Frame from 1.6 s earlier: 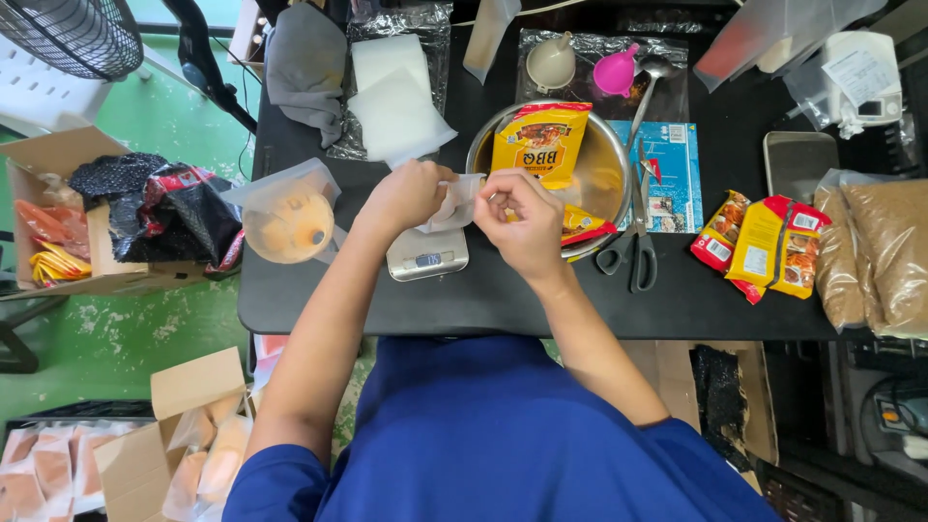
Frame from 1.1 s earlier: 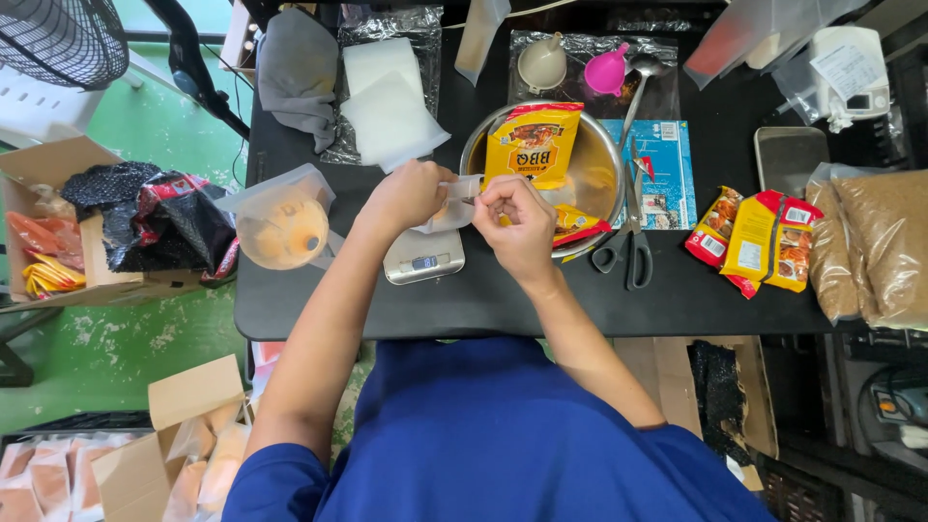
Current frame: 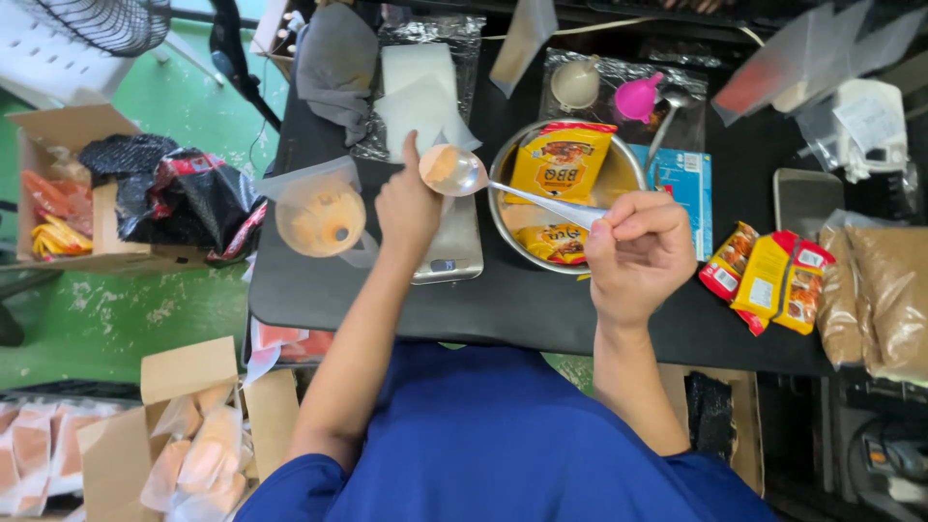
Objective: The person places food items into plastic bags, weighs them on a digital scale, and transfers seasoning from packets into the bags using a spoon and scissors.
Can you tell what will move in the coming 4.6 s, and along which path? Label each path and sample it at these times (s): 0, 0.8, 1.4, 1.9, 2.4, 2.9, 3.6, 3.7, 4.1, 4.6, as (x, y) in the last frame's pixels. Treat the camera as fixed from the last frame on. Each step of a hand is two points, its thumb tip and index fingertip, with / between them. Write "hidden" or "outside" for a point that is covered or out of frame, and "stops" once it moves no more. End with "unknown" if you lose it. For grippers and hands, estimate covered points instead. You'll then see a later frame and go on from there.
metal spoon: (519, 193) (337, 231) (374, 218) (530, 161) (531, 185) (496, 202) (558, 226) (563, 220) (537, 193) (434, 194)
clear zip pouch of orange seasoning: (444, 196) (406, 182) (406, 182) (448, 155) (468, 195) (473, 206) (498, 207) (494, 199) (447, 193) (437, 197)
wide translucent funnel: (320, 215) (351, 207) (326, 212) stops
left hand: (436, 171)/(413, 155) (383, 257)/(304, 180) (363, 260)/(256, 179) (446, 159)/(429, 156) (448, 180)/(450, 182) (461, 195)/(462, 196) (488, 191)/(480, 193) (478, 184)/(470, 186) (433, 163)/(426, 161) (355, 261)/(284, 146)
right hand: (589, 212)/(619, 238) (357, 261)/(351, 256) (420, 228)/(408, 231) (597, 151)/(595, 149) (562, 163)/(571, 177) (479, 185)/(496, 202) (627, 230)/(611, 232) (641, 229)/(624, 230) (635, 200)/(617, 200) (528, 188)/(512, 187)

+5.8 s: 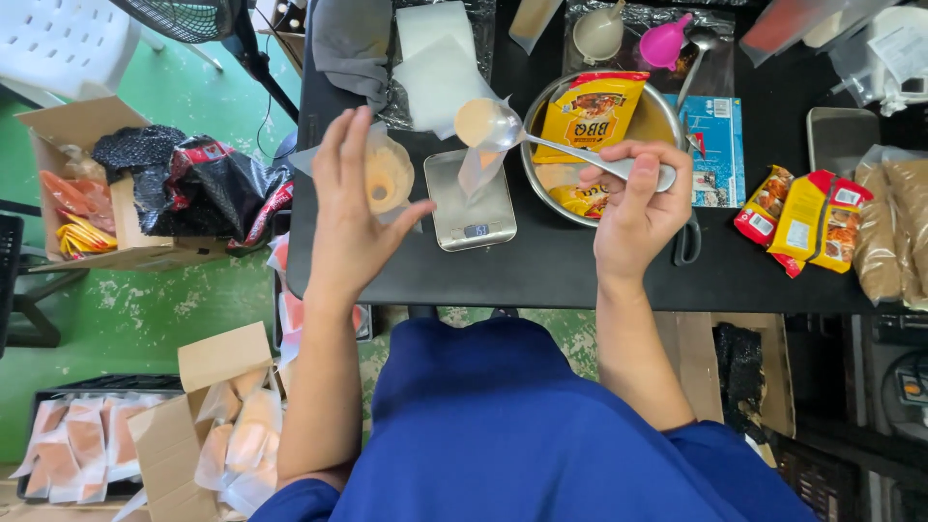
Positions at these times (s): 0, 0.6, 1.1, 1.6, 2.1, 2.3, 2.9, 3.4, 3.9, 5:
metal spoon: (558, 146) (621, 159) (549, 157) (553, 167) (608, 160) (582, 151) (397, 213) (528, 144) (658, 147) (608, 174)
clear zip pouch of orange seasoning: (484, 160) (502, 158) (517, 175) (517, 176) (491, 152) (486, 159) (486, 159) (486, 159) (486, 159) (492, 150)
left hand: (433, 205)/(370, 111) (485, 144)/(488, 142) (495, 166)/(502, 163) (501, 162)/(507, 159) (470, 131)/(463, 135) (436, 101)/(426, 89) (382, 226)/(350, 133) (409, 208)/(353, 101) (492, 137)/(472, 77) (485, 122)/(474, 99)
right hand: (654, 157)/(639, 152) (683, 148)/(676, 154) (537, 141)/(546, 155) (582, 154)/(576, 161) (696, 159)/(681, 159) (684, 148)/(667, 149) (425, 246)/(412, 243) (618, 150)/(603, 150) (738, 145)/(720, 148) (665, 174)/(652, 170)

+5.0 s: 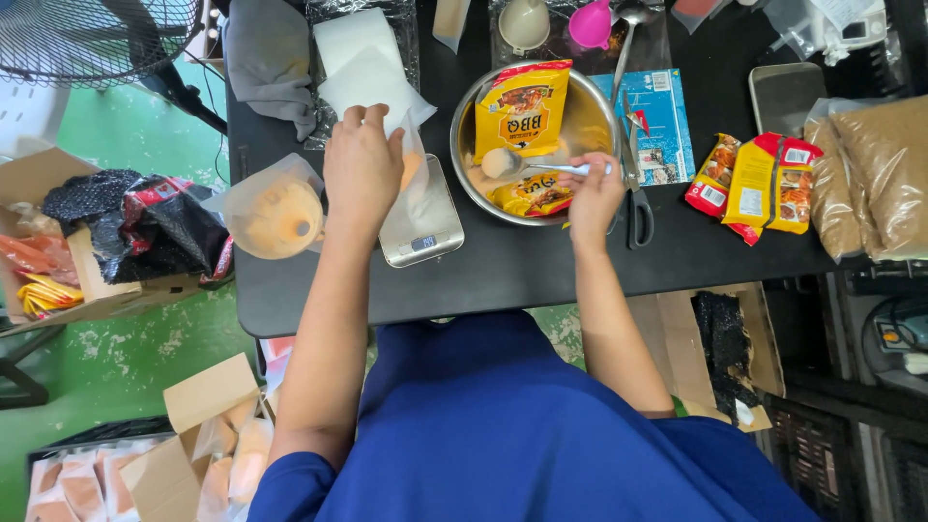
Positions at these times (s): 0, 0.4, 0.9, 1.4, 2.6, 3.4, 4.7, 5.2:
metal spoon: (545, 167) (551, 157) (505, 173) (568, 160) (527, 161) (495, 171) hidden (522, 187)
clear zip pouch of orange seasoning: (412, 164) (413, 160) (432, 157) (462, 156) (400, 167) (390, 160) (453, 262) (352, 325)
left hand: (399, 136)/(385, 114) (392, 145)/(392, 130) (401, 153)/(409, 140) (439, 144)/(443, 129) (381, 140)/(367, 115) (401, 232)/(396, 258) (439, 216)/(448, 230) (322, 287)/(341, 304)
right hand: (602, 160)/(589, 157) (620, 144)/(603, 143) (536, 170)/(523, 174) (654, 164)/(637, 160) (572, 149)/(562, 159) (495, 173)/(511, 189) (432, 205)/(453, 215) (392, 286)/(416, 281)

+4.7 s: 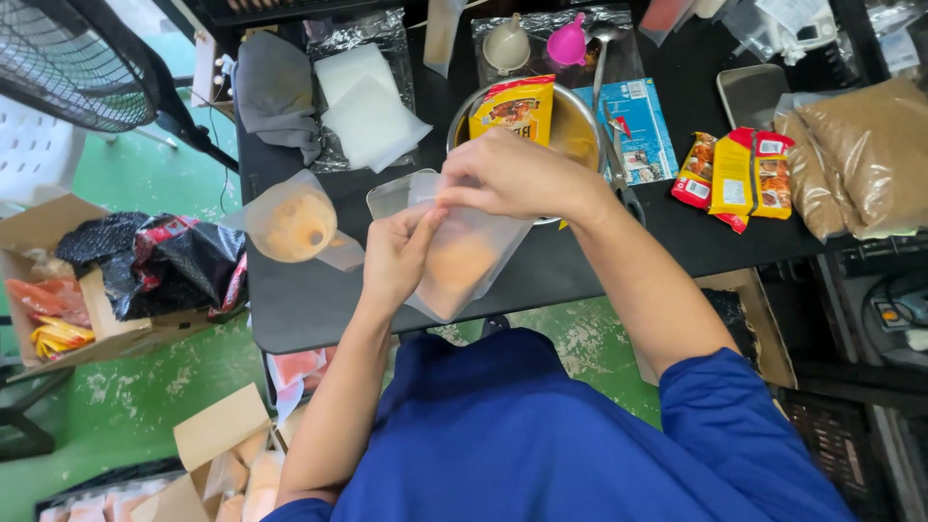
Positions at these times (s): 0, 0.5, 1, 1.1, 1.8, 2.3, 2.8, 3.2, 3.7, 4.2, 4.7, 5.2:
clear zip pouch of orange seasoning: (461, 254) (368, 321) (233, 288) (251, 269) (245, 262) stops
wide translucent funnel: (291, 223) (291, 223) (291, 223) (291, 223) (323, 208) (397, 158) stops
clear plastic pouch: (341, 251) (341, 251) (341, 251) (341, 251) (352, 249) (419, 204) (412, 213) stops
large yellow BBQ seasoning packet: (512, 112) (512, 112) (512, 112) (512, 112) (512, 112) (512, 112) (513, 124) (546, 73) (569, 27) (429, 43) (387, 80) (373, 93)
left hand: (445, 213)/(454, 226) (340, 286)/(359, 302) (221, 299)/(230, 289) (233, 295)/(228, 287) (389, 231)/(312, 207) (444, 219)/(374, 164) (439, 248)/(388, 234) (536, 96)/(505, 53) (513, 27)/(519, 13) (365, 82)/(363, 64) (344, 128)/(344, 117) (346, 139)/(346, 132)
right hand: (440, 198)/(459, 207) (407, 278)/(428, 272) (344, 251)/(319, 217) (338, 251)/(310, 215) (358, 229)/(361, 223) (526, 151)/(526, 147) (541, 111)/(544, 105) (578, 62)/(575, 61) (611, 88)/(588, 54) (508, 49)/(488, 40) (468, 68)/(448, 64) (458, 74)/(435, 64)

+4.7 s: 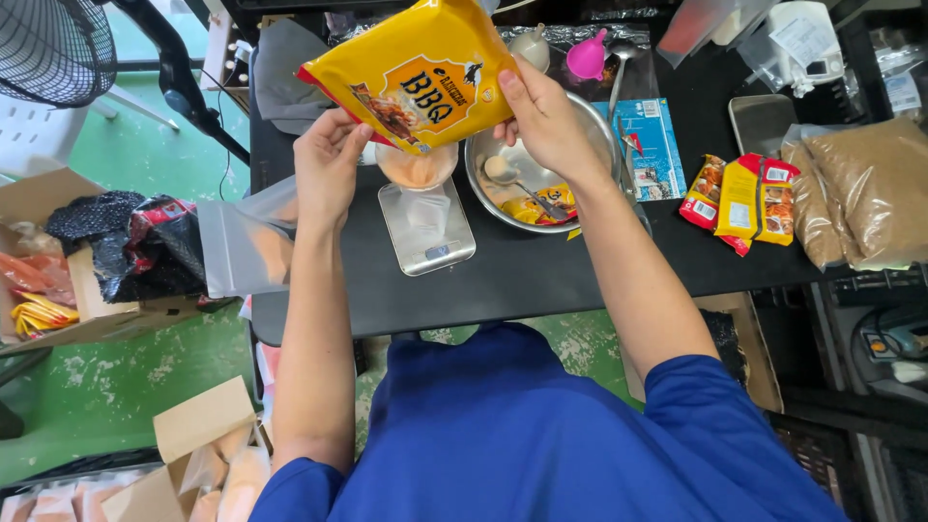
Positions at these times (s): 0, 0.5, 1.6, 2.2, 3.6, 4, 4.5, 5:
large yellow BBQ seasoning packet: (418, 80) (402, 91) (387, 98) (387, 97) (408, 95) (414, 106) (384, 90) (397, 91)
left hand: (369, 123)/(370, 112) (369, 135)/(370, 127) (365, 144)/(363, 136) (362, 144)/(362, 140) (369, 148)/(368, 140) (369, 147)/(371, 142) (363, 149)/(358, 136) (368, 151)/(364, 150)
right hand: (503, 74)/(480, 69) (493, 79)/(469, 67) (485, 111)/(476, 75) (484, 104)/(480, 85) (471, 115)/(464, 78) (442, 88)/(443, 80) (458, 142)/(448, 89) (450, 127)/(463, 129)

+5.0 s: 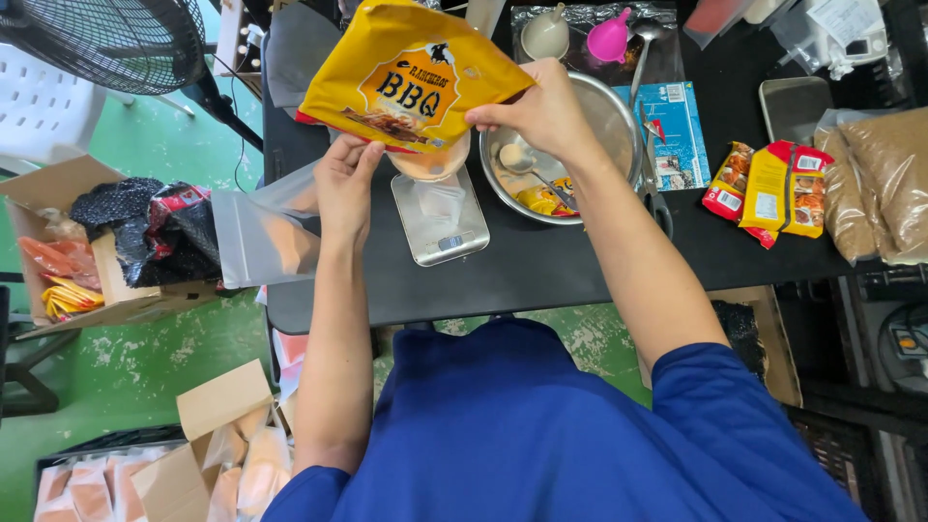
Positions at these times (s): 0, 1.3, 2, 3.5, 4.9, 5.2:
large yellow BBQ seasoning packet: (409, 80) (696, 123) (775, 195) (782, 193) stops
crumpled yellow BBQ seasoning packet: (548, 199) (548, 199) (620, 158) (556, 204) (519, 196) (513, 193)
left hand: (380, 140)/(376, 139) (615, 150)/(624, 142) (625, 178)/(637, 164) (545, 219)/(539, 215) (494, 246)/(505, 221) (510, 247)/(522, 215)
right hand: (464, 116)/(478, 117) (734, 169)/(676, 161) (735, 213)/(716, 225) (579, 191)/(576, 190) (545, 207)/(545, 202) (529, 210)/(526, 205)

